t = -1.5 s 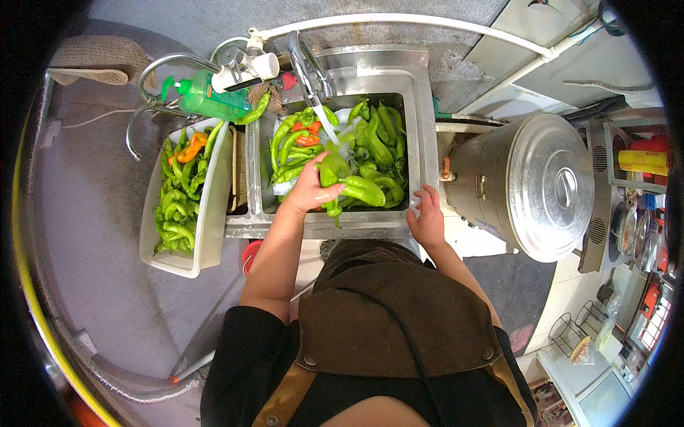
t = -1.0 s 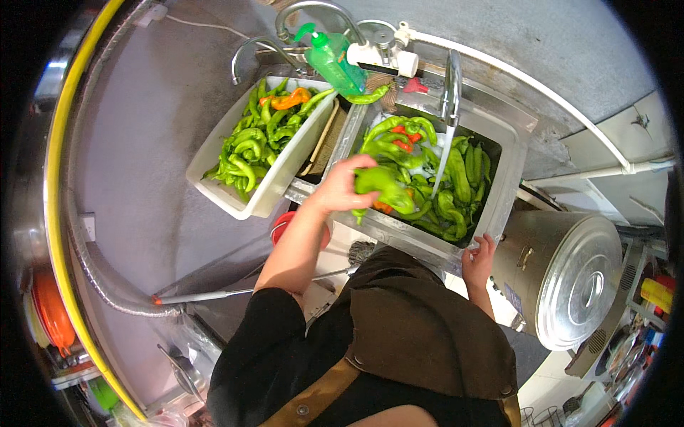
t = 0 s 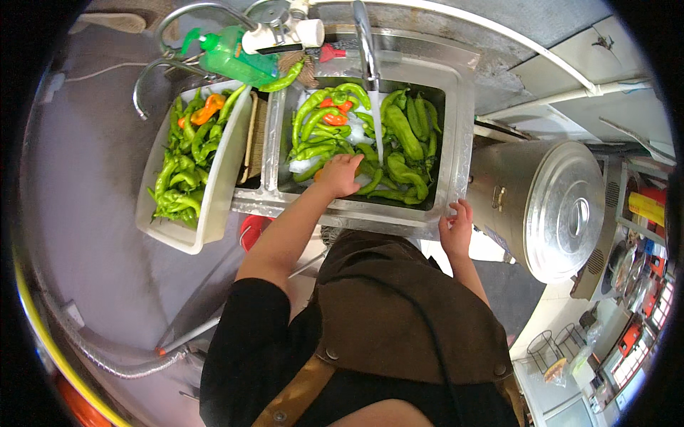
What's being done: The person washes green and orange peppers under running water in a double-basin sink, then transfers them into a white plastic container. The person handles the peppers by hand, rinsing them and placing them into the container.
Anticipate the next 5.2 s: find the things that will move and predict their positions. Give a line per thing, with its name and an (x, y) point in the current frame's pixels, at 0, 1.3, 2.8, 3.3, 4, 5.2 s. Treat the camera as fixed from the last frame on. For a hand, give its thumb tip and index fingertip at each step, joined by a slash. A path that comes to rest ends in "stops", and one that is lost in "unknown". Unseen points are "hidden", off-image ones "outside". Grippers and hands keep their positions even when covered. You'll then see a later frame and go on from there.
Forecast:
orange pepper bunched with a green pepper: (326, 177) (382, 140) (196, 213) stops
bunch of large green peppers: (403, 130) (403, 130) (403, 130) (396, 116) (357, 143) (297, 128)
left hand: (355, 182)/(358, 157) (366, 117)/(360, 102) (190, 154)/(155, 156) (414, 125)/(378, 127) (378, 156)/(344, 130) (324, 144)/(286, 113)
right hand: (444, 218)/(452, 204) (448, 228)/(453, 217) (440, 212)/(444, 202) (454, 246)/(460, 239) (458, 237)/(464, 228) (449, 228)/(452, 218)

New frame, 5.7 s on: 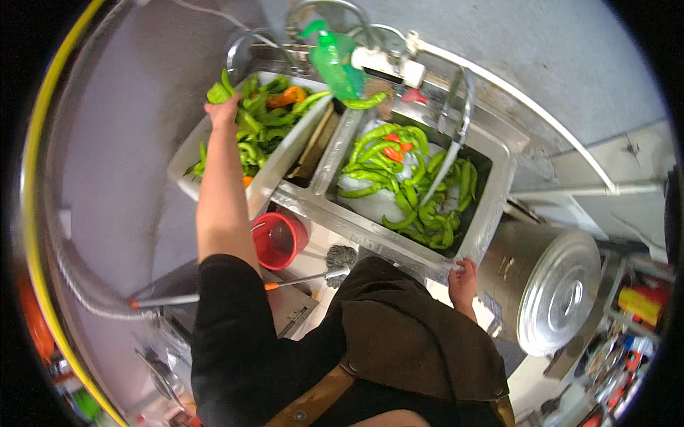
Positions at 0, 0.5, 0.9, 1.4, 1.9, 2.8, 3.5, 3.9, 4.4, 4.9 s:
bunch of long green peppers: (374, 137) (374, 137) (374, 137) (404, 135) (408, 138) (443, 203) (203, 110) hidden hidden hidden
green pepper: hidden hidden hidden hidden hidden hidden hidden hidden (382, 167) (407, 171)
left hand: (238, 93)/(209, 102) (315, 116)/(302, 91) (384, 170)/(397, 128) (387, 168)/(400, 138) (399, 153)/(400, 137) (427, 191)/(425, 171) (217, 119)/(206, 119) (354, 162)/(356, 146) (376, 165)/(386, 159) (415, 176)/(406, 171)
right hand: (452, 270)/(457, 263) (456, 280)/(462, 273) (457, 293)/(463, 288) (454, 292)/(459, 289) (451, 294)/(456, 290) (453, 290)/(459, 285) (469, 274)/(478, 264) (462, 271)/(470, 263) (458, 287)/(465, 281) (460, 292)/(467, 287)

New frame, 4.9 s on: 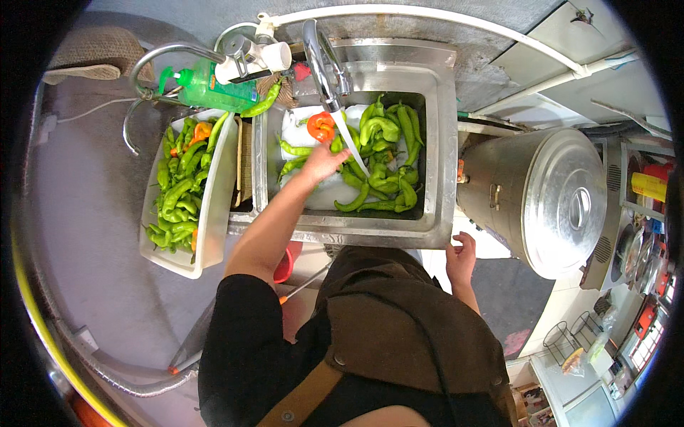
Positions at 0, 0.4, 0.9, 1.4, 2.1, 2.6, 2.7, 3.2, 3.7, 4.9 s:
green pepper: (338, 147) (370, 169) (373, 160) (139, 213) hidden hidden hidden hidden hidden hidden
red-orange pepper bunched with a green pepper: (322, 127) (322, 127) (322, 127) (322, 127) (321, 124) (344, 153) (356, 163) (364, 169) (236, 175) (159, 238)
bunch of slender green peppers: (295, 160) (295, 160) (295, 160) (295, 160) (295, 160) (295, 160) (295, 160) (295, 160) (295, 160) (309, 170)
left hand: (347, 148)/(339, 147) (355, 146)/(383, 153) (370, 136)/(380, 139) (146, 205)/(144, 211) (359, 128)/(334, 111) (349, 158)/(344, 136) (352, 164)/(353, 140) (338, 152)/(355, 150) (238, 169)/(233, 156) (322, 184)/(314, 154)
right hand: (450, 246)/(455, 238) (446, 238)/(450, 230) (446, 234)/(450, 226) (437, 227)/(439, 219) (450, 253)/(454, 248) (443, 248)/(446, 243) (443, 244)/(447, 238) (448, 239)/(450, 233) (445, 222)/(446, 211) (446, 241)/(450, 232)

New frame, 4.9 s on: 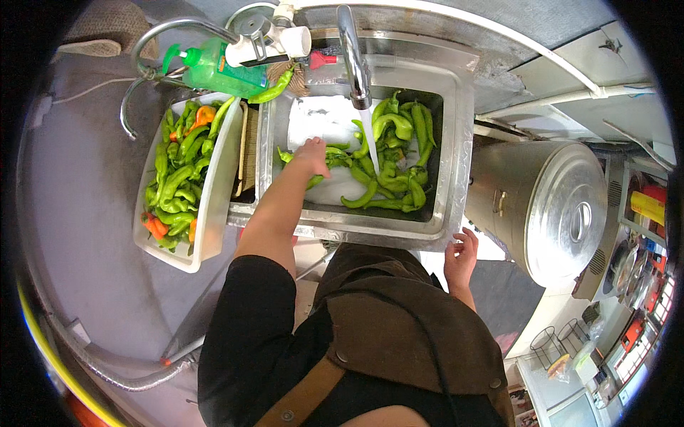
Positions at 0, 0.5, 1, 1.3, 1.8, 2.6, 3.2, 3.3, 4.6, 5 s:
bunch of slender green peppers: (315, 161) (318, 149) (367, 147) (378, 148) (370, 167) (139, 213) (156, 219) stops
bunch of plump green peppers: hidden hidden hidden hidden hidden (403, 191) (403, 191) (404, 190) (400, 178) (382, 156)
left hand: (328, 177)/(322, 145) (322, 158)/(310, 138) (375, 152)/(369, 130) (383, 143)/(378, 116) (371, 158)/(358, 138) (146, 203)/(129, 221) (420, 191)/(393, 158) (422, 189)/(395, 160) (397, 194)/(391, 177) (379, 169)/(371, 160)
right hand: (451, 244)/(456, 236) (452, 244)/(456, 236) (452, 241)/(454, 231) (445, 240)/(453, 230) (449, 242)/(455, 232) (431, 226)/(433, 216) (452, 255)/(456, 247) (453, 257)/(457, 249) (413, 174)/(419, 162) (433, 150)/(439, 143)

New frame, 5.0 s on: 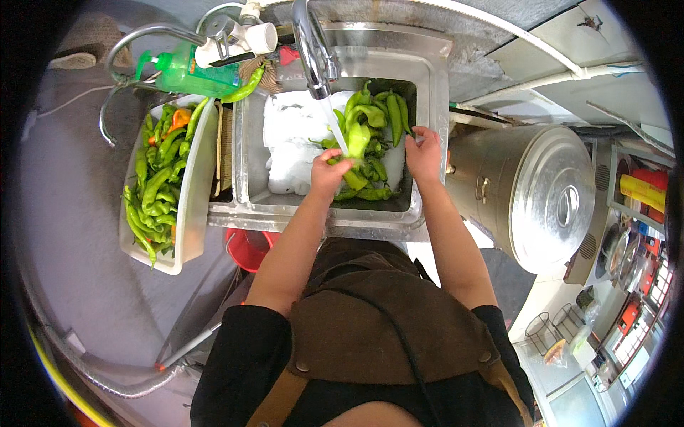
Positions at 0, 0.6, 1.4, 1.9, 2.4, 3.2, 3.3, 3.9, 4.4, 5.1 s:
bunch of plump green peppers: (355, 147) (338, 161) (167, 149) (168, 169) stops
bunch of curved green peppers: hidden hidden (350, 121) (350, 121) (350, 121) (357, 123) (357, 126) (349, 143) (366, 112) (379, 127)
left hand: (354, 161)/(346, 152) (327, 153)/(346, 153) (170, 163)/(161, 158) (189, 154)/(164, 144) (287, 181)/(286, 177) (359, 146)/(342, 123) (355, 143)/(339, 127) (358, 148)/(352, 141) (374, 118)/(356, 94) (373, 135)/(381, 111)
right hand: (407, 138)/(414, 131) (389, 145)/(391, 143) (413, 180)/(418, 178) (356, 205)/(358, 201) (341, 215)/(340, 196) (418, 245)/(424, 234) (417, 246)/(423, 235) (419, 234)/(424, 222) (427, 251)/(433, 241) (410, 247)/(415, 237)

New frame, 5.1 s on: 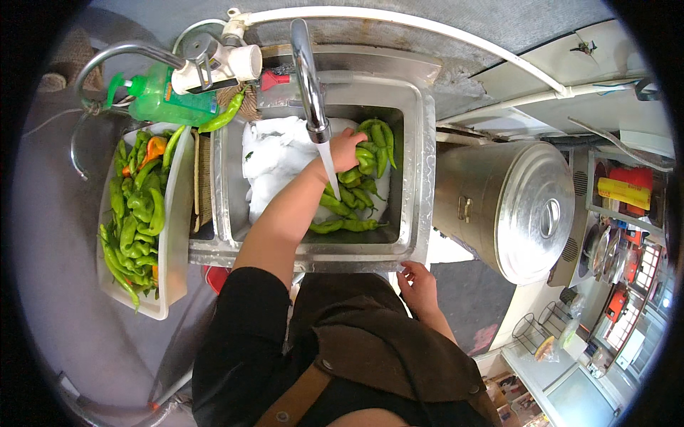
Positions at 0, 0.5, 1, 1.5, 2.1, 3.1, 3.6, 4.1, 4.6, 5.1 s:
bunch of curved green peppers: (363, 156) (347, 199) (318, 179) (247, 191) (102, 258) hidden hidden hidden (103, 266) (103, 266)
bunch of green peppers: (384, 143) (384, 143) (384, 143) (384, 143) (384, 143) (369, 134) (356, 139) (331, 180) (329, 184) (86, 186)
left hand: (356, 163)/(363, 137) (333, 198)/(329, 181) (315, 178)/(296, 163) (238, 196)/(214, 177) (98, 266)/(107, 266) (386, 146)/(349, 126) (368, 154)/(341, 134) (345, 188)/(325, 164) (344, 195)/(330, 163) (114, 184)/(89, 183)
right hand: (399, 275)/(403, 266) (400, 270)/(403, 258) (405, 272)/(409, 260) (406, 254)/(407, 243) (387, 254)/(386, 241) (433, 285)/(437, 278) (426, 284)/(429, 276) (424, 274)/(428, 264) (417, 266)/(419, 256) (396, 254)/(397, 244)

